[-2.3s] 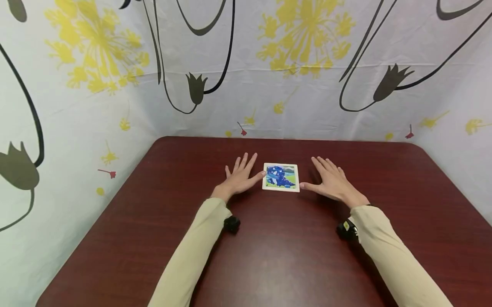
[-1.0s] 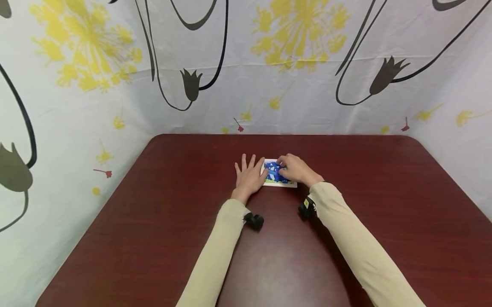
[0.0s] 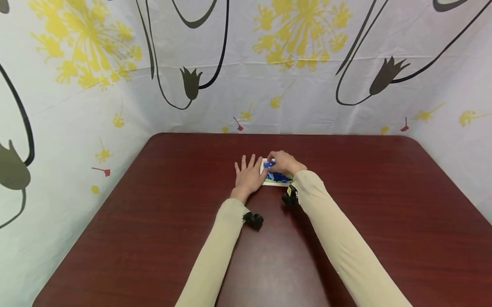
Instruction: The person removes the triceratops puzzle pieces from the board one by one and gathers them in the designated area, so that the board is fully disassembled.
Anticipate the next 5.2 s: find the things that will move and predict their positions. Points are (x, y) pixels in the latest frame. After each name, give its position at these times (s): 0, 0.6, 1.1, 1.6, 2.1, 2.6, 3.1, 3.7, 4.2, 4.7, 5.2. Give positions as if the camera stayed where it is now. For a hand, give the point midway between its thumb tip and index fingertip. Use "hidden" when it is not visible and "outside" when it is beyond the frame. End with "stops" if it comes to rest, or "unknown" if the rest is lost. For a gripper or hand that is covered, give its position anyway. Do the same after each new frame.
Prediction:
blue and white corner puzzle piece: (270, 164) (268, 164) (267, 164) (267, 164) (267, 163) (268, 162) (298, 160) stops
right hand: (273, 165) (272, 165) (272, 166) (272, 165) (271, 164) (275, 160) (305, 160) (307, 164) (306, 164) stops

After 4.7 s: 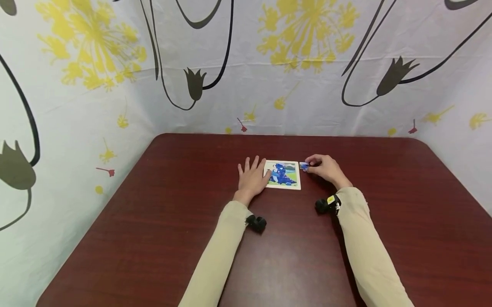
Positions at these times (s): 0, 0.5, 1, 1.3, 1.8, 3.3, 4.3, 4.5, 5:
right hand: (311, 166) (311, 162) (286, 168) (281, 169) (279, 169) (281, 168) (288, 165) stops

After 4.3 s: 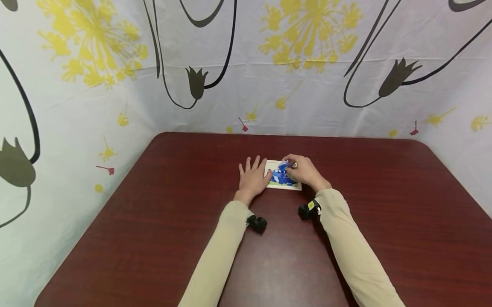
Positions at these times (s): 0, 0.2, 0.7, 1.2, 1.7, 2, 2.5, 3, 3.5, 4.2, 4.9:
blue-patterned edge puzzle piece: (288, 165) (290, 165) (290, 165) (305, 160) (318, 163) (318, 165) stops
right hand: (289, 165) (288, 164) (291, 165) (309, 161) (323, 162) (324, 165) (324, 165) (325, 164) (314, 159) (293, 172) (293, 172)

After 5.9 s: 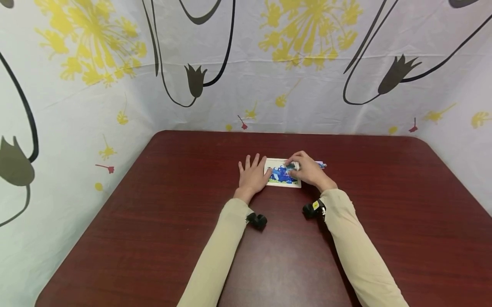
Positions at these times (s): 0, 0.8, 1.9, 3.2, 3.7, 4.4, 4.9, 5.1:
gray-green corner puzzle piece: (293, 165) (298, 163) (325, 159) (333, 166) stops
right hand: (292, 169) (298, 164) (332, 160) (340, 166) (339, 165) (340, 165) (343, 158) (335, 153)

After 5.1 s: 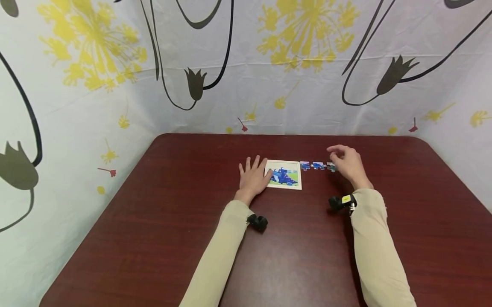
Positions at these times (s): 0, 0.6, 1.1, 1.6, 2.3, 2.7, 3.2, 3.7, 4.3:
light blue edge puzzle piece: (275, 172) (275, 172) (275, 172) (274, 173) (274, 172) (274, 171) (274, 171) (302, 162) (308, 173)
right hand: (334, 153) (281, 173) (280, 174) (279, 173) (279, 173) (280, 172) (281, 170) (309, 163) (316, 173)

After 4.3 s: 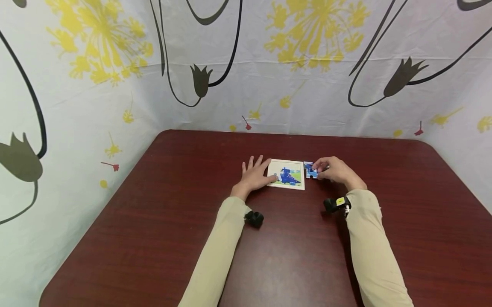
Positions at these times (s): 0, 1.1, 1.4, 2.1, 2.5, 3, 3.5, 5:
dark blue puzzle piece: (286, 172) (286, 172) (286, 172) (286, 172) (286, 172) (286, 172) (287, 171) (315, 161)
right hand: (320, 173) (319, 173) (320, 173) (310, 168) (292, 174) (293, 175) (292, 173) (321, 163)

